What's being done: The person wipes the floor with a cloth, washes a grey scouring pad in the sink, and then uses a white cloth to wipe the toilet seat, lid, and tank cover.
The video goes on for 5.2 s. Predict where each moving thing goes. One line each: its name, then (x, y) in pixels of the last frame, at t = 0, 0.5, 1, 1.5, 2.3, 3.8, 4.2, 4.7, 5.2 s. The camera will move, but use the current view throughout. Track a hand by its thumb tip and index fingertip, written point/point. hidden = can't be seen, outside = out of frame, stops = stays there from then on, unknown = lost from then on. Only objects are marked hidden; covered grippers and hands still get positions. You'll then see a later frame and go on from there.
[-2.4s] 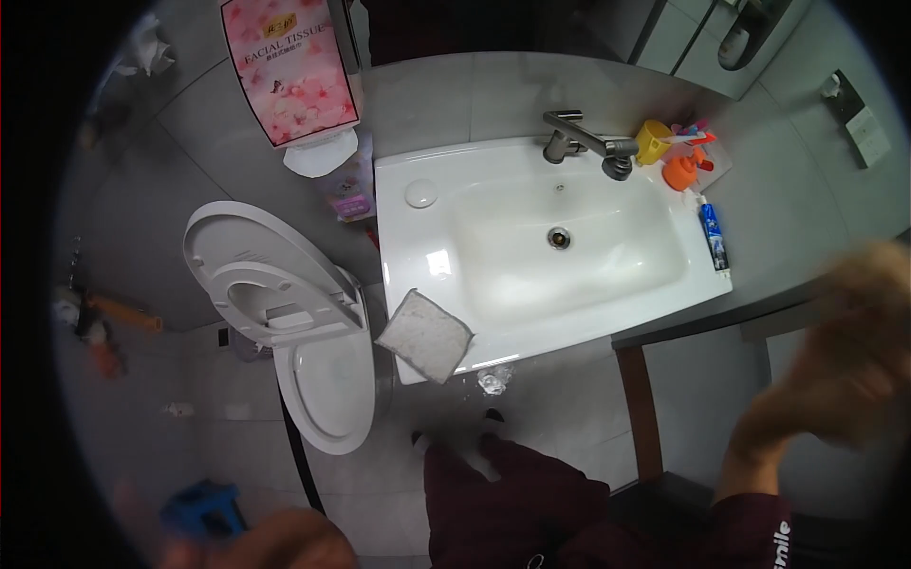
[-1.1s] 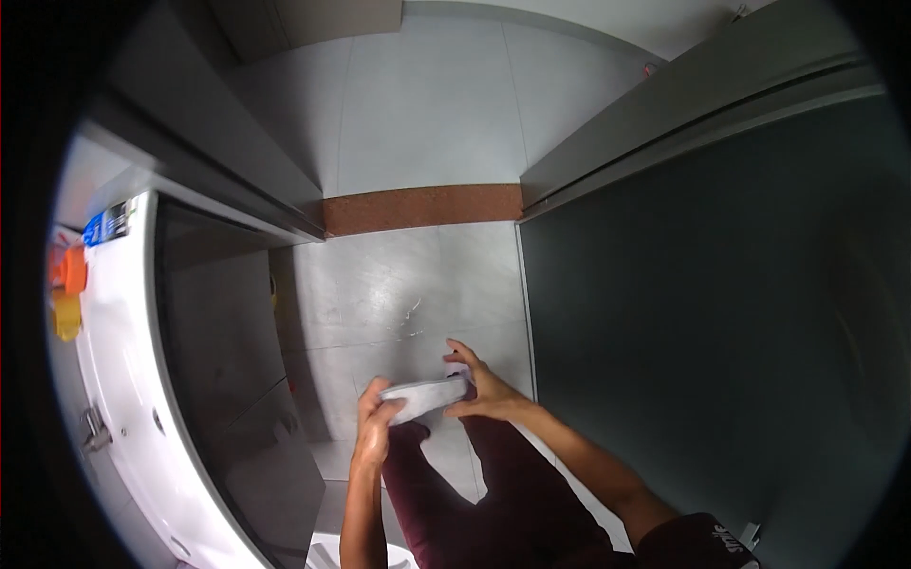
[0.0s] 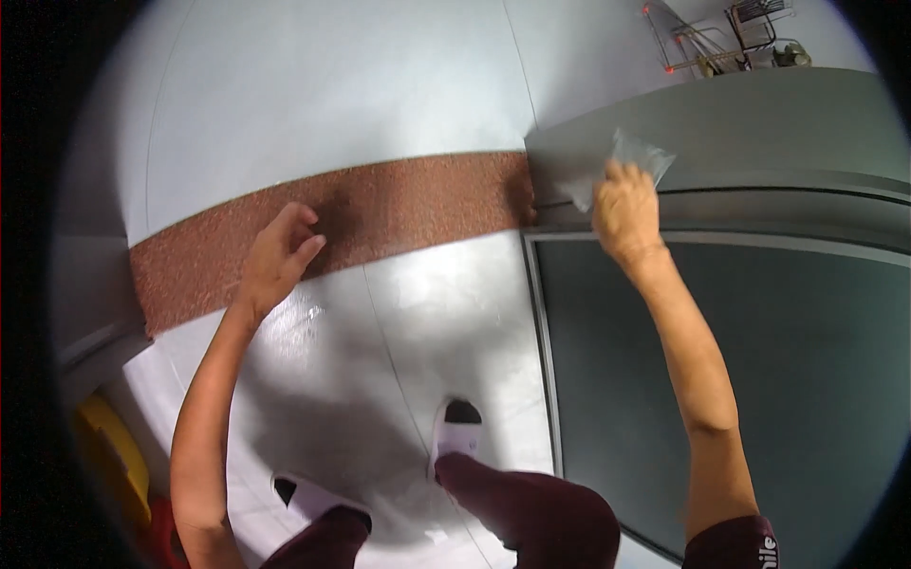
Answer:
grey scouring cloth: (631, 161) (553, 217) (533, 264) (511, 295) (519, 233) (399, 264) (205, 341) (187, 340) (161, 387)
left hand: (317, 240)/(308, 221) (313, 242)/(310, 232) (344, 229)/(342, 223) (332, 240)/(330, 238) (319, 246)/(320, 244) (261, 399)/(266, 396) (240, 385)/(238, 374) (234, 333)/(217, 304) (191, 383)/(175, 361)
right hand: (603, 197)/(601, 190) (521, 237)/(530, 235) (496, 272)/(508, 258) (480, 315)/(510, 295) (512, 250)/(530, 231) (411, 285)/(410, 252) (244, 347)/(224, 325) (336, 339)/(320, 323) (354, 345)/(341, 340)

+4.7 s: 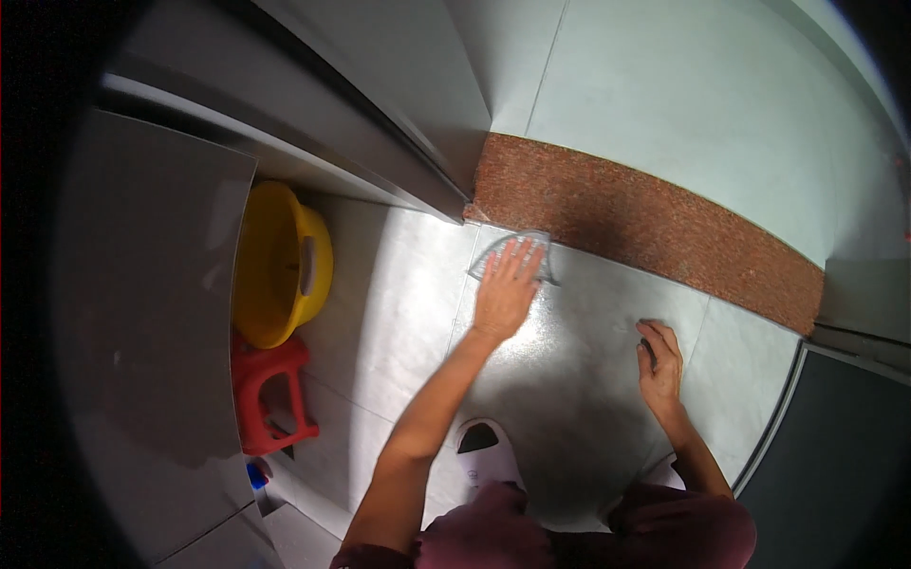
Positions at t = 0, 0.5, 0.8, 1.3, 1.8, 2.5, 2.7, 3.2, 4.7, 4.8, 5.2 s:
grey scouring cloth: (512, 257) (425, 278) (432, 348) (477, 211) (490, 148) (678, 233) (678, 226) (744, 236) (765, 182) (745, 188) (658, 281)
left hand: (535, 284)/(537, 249) (443, 297)/(441, 267) (428, 373)/(438, 340) (475, 231)/(473, 205) (485, 173)/(489, 154) (666, 250)/(670, 213) (623, 237)/(628, 207) (589, 246)/(596, 235) (534, 310)/(541, 312) (537, 301)/(544, 302) (558, 299)/(564, 302)
right hand: (645, 347)/(642, 325) (657, 360)/(649, 351) (650, 366)/(641, 357) (657, 376)/(649, 366) (667, 388)/(660, 379) (716, 290)/(723, 271) (649, 242)/(670, 213) (722, 249)/(734, 220) (759, 195)/(753, 170) (741, 210)/(732, 183) (661, 312)/(644, 294)

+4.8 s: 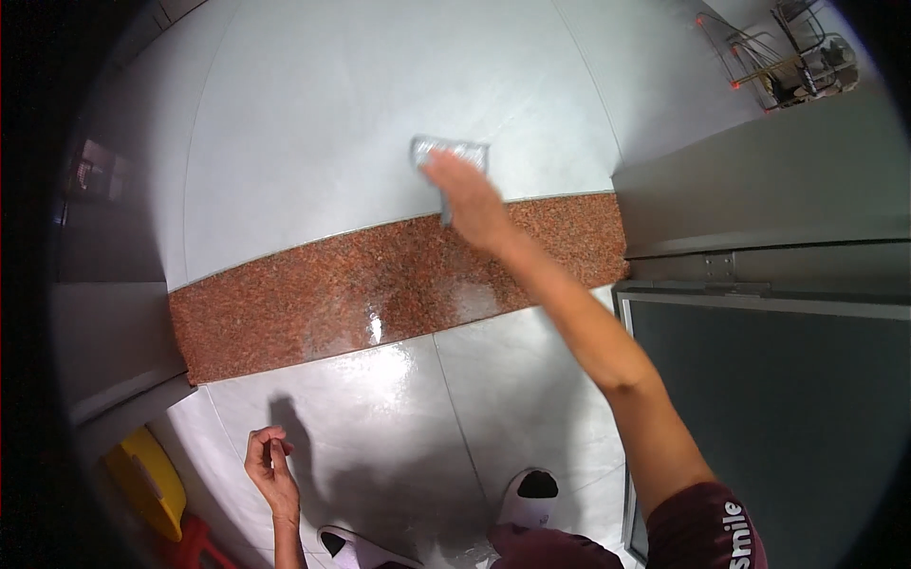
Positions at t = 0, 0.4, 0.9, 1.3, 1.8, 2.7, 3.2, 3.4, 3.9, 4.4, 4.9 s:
grey scouring cloth: (450, 162) (380, 343) (469, 406) (436, 458) (422, 451) (405, 343) (400, 460) (444, 362) (559, 383) (605, 319) (620, 513)
left hand: (274, 440)/(282, 436) (282, 436)/(291, 432) (280, 432)/(288, 427) (377, 451)/(385, 434) (402, 476)/(418, 455) (251, 509)/(259, 505) (233, 476)/(239, 471) (229, 483)/(235, 478) (247, 509)/(257, 508) (336, 498)/(349, 498) outside
right hand: (456, 190)/(427, 169) (405, 369)/(371, 367) (484, 401)/(466, 376) (463, 441)/(445, 423) (436, 476)/(429, 441) (402, 364)/(404, 338) (399, 478)/(378, 460) (439, 390)/(434, 364) (560, 408)/(561, 382) (602, 333)/(608, 318) (628, 509)/(635, 496)

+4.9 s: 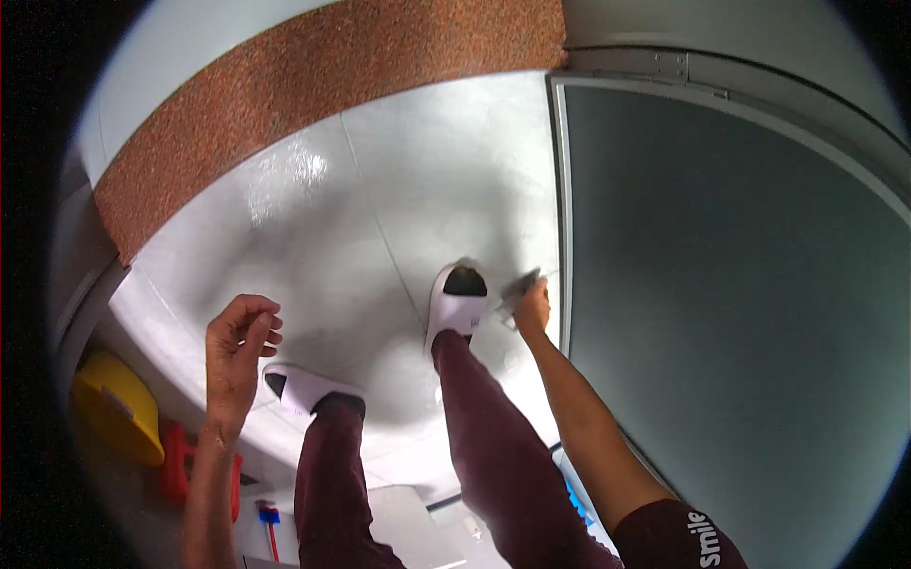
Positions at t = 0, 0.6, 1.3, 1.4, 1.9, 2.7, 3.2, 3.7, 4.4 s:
grey scouring cloth: (518, 297) (609, 403) hidden hidden hidden hidden hidden hidden hidden
left hand: (267, 315)/(275, 315) outside/(304, 557) outside outside unknown
right hand: (526, 294)/(534, 283) (620, 386)/(618, 376) unknown

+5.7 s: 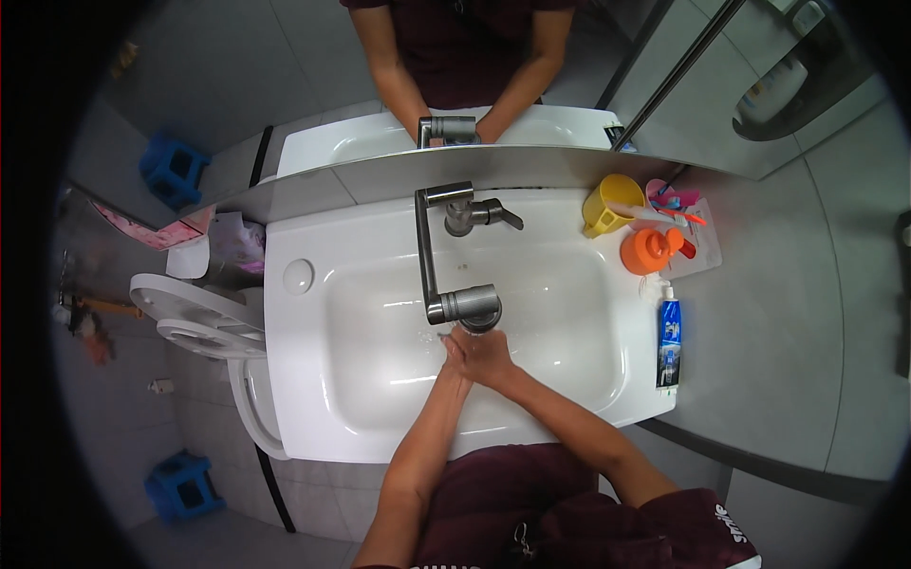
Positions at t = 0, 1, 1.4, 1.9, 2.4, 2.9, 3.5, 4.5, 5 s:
grey scouring cloth: (458, 343) (499, 328) (505, 312) (471, 356) (403, 386) (494, 303) (458, 258) (413, 316) (393, 342)
left hand: (454, 315)/(476, 313) (477, 287)/(509, 288) (463, 280)/(511, 287) (450, 323)/(479, 328) (406, 388)/(397, 362) (496, 312)/(490, 288) (477, 282)/(454, 267) (479, 315)/(478, 304) (405, 357)/(401, 354)
right hand: (443, 344)/(451, 340) (527, 281)/(521, 277) (536, 228)/(533, 219) (491, 296)/(481, 306) (447, 333)/(441, 318) (525, 275)/(516, 274) (468, 242)/(462, 233) (479, 328)/(493, 325) (507, 234)/(517, 222)

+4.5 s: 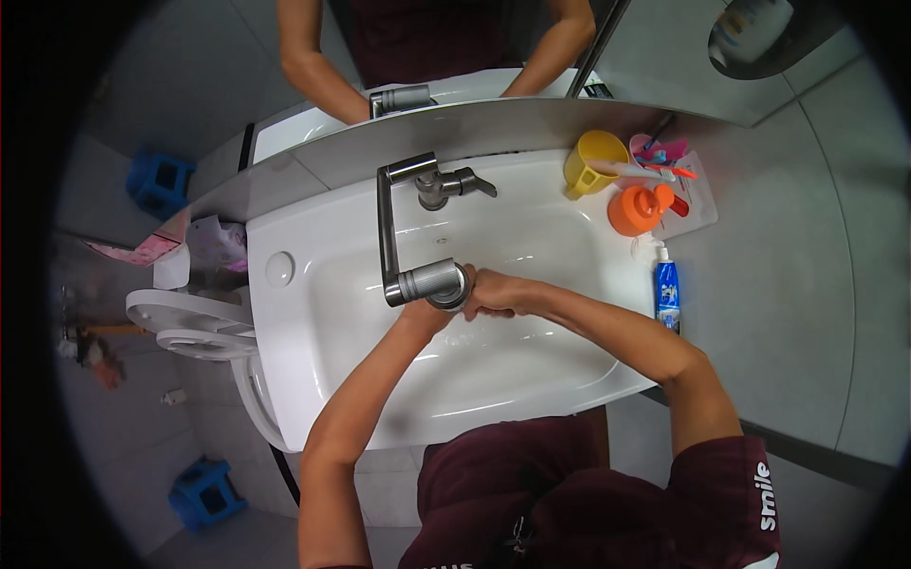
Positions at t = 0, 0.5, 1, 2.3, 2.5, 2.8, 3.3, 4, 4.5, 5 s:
grey scouring cloth: (397, 298) (380, 327) (435, 352) (381, 347) (366, 345) (358, 312) (367, 334) (380, 341) (370, 344) (392, 335)
left hand: (464, 292)/(463, 281) (394, 341)/(390, 338) (443, 377)/(437, 378) (393, 323)/(369, 328) (379, 320)/(357, 321) (370, 343)/(342, 314) (356, 346)/(362, 329) (355, 345)/(351, 335) (329, 348)/(326, 337) (341, 355)/(352, 343)
right hand: (464, 306)/(479, 302) (487, 206)/(497, 192) (452, 355)/(412, 354) (363, 366)/(387, 367) (353, 360)/(374, 366) (350, 347)/(358, 365) (375, 356)/(378, 338) (388, 309)/(383, 307) (401, 339)/(396, 336) (390, 344)/(397, 344)

